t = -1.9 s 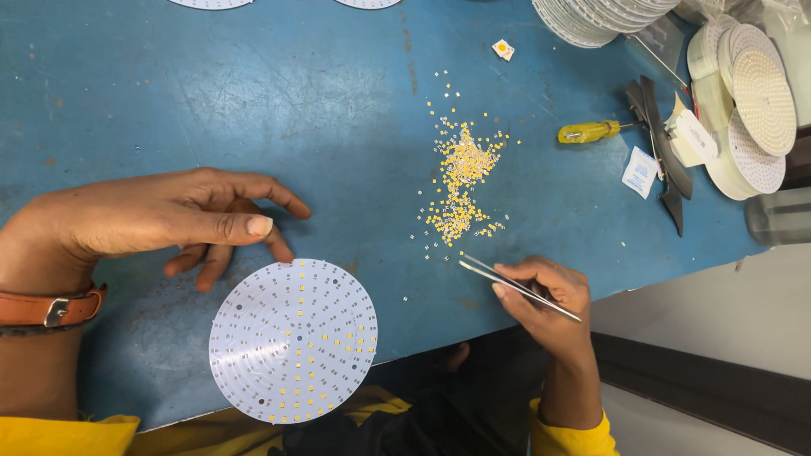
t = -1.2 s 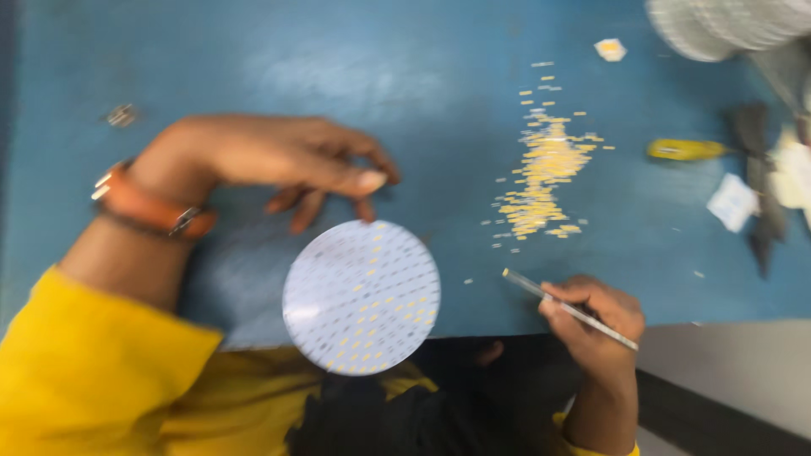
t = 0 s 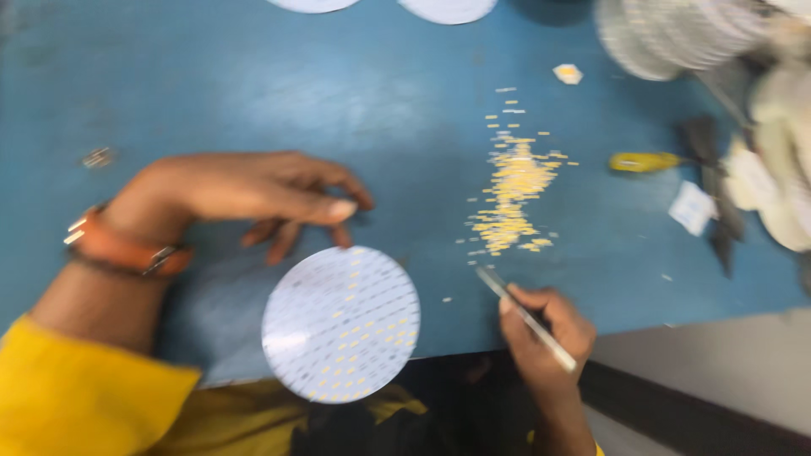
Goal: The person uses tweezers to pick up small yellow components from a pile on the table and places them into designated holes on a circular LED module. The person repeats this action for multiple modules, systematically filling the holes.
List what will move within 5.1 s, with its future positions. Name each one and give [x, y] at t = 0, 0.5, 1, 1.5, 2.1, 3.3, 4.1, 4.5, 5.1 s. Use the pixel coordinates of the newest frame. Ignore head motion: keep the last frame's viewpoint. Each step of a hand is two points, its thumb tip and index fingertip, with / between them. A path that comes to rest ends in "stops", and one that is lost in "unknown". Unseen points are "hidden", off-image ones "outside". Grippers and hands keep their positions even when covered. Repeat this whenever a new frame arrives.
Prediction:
metal tweezers: [526, 318] [555, 316] [552, 312] [414, 347] [395, 346] [413, 344] [553, 307] [552, 310] [545, 311]
round white LED module board: [341, 324] [360, 322] [360, 319] [348, 313] [346, 319] [353, 316] [359, 323] stops
left hand: [346, 217]/[372, 203] [370, 214]/[384, 206] [370, 213]/[386, 203] [366, 198]/[374, 195] [356, 197]/[357, 200] [353, 197]/[355, 184] [362, 205]/[366, 200] [364, 211]/[364, 202] [366, 219]/[366, 207]
right hand: [507, 299]/[516, 288] [533, 294]/[546, 284] [531, 295]/[543, 283] [387, 337]/[395, 319] [369, 331]/[381, 325] [388, 339]/[397, 321] [530, 287]/[539, 277] [528, 289]/[537, 279] [521, 295]/[533, 279]

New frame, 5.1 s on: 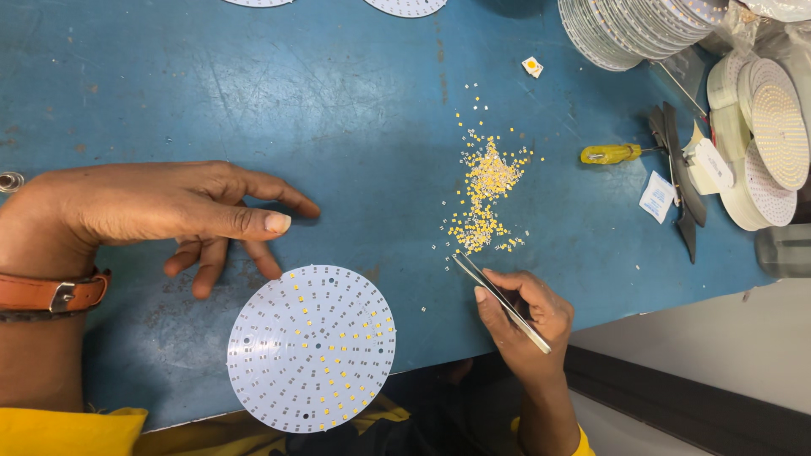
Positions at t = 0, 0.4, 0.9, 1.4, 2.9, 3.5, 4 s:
metal tweezers: [502, 303] [502, 302] [550, 282] [478, 330] [509, 294] [484, 312] [486, 309]
round white LED module board: [312, 348] [313, 348] [312, 338] [315, 332] [311, 341] stops
left hand: [304, 231]/[308, 213] [307, 230]/[308, 213] [301, 215]/[303, 202] [290, 200]/[299, 188] [303, 216]/[313, 200] stops
right hand: [477, 289]/[488, 272] [480, 287]/[488, 271] [560, 270]/[549, 280] [450, 334]/[452, 318] [484, 283]/[488, 269] [457, 305]/[466, 290] [461, 305]/[467, 286]

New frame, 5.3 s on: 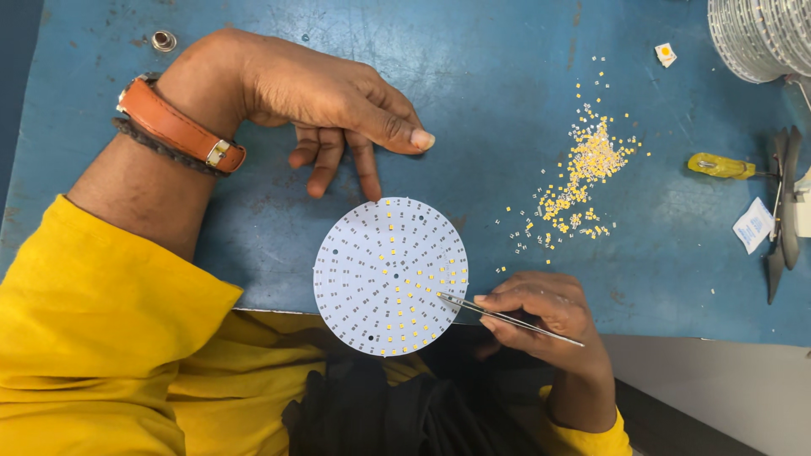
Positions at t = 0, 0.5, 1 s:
metal tweezers: [511, 319] [575, 306] [568, 305]
right hand: [484, 322]/[483, 300] [547, 301]/[555, 284] [541, 297]/[549, 279]

